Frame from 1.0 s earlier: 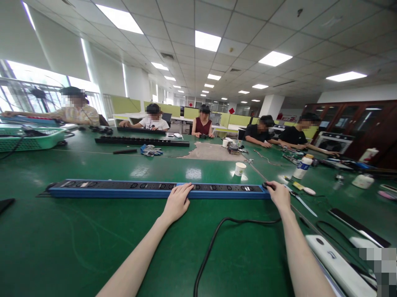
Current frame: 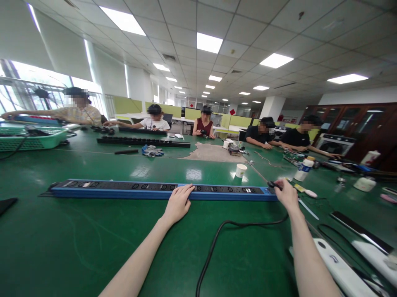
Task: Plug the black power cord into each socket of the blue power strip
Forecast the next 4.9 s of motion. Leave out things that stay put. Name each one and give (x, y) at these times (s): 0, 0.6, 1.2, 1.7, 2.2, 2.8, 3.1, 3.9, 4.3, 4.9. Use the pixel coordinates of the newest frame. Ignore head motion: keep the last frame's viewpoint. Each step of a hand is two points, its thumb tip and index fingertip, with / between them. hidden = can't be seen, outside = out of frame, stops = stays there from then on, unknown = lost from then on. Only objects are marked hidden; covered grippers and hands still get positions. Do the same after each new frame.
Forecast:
black power cord: (226, 222) (234, 224) (217, 223) (235, 212) (242, 209) (240, 210) (241, 210) (242, 210) (248, 212) (252, 212)
left hand: (187, 199)/(197, 187) (187, 199)/(197, 187) (186, 198)/(191, 181) (186, 198)/(191, 181) stops
right hand: (277, 187)/(276, 183) (282, 194)/(278, 189) (273, 198)/(269, 192) (280, 181)/(285, 184) (273, 181)/(279, 183) (270, 183)/(273, 183) unknown

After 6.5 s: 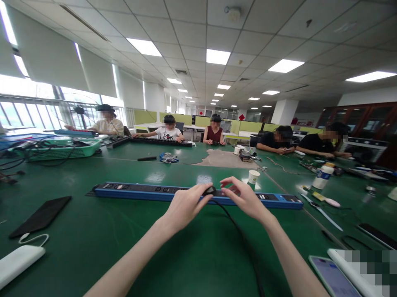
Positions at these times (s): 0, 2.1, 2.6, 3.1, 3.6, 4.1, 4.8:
black power cord: (236, 226) hidden (181, 225) (182, 222) (198, 218) (198, 213) (180, 219)
right hand: (225, 189)/(222, 184) (255, 199)/(252, 194) stops

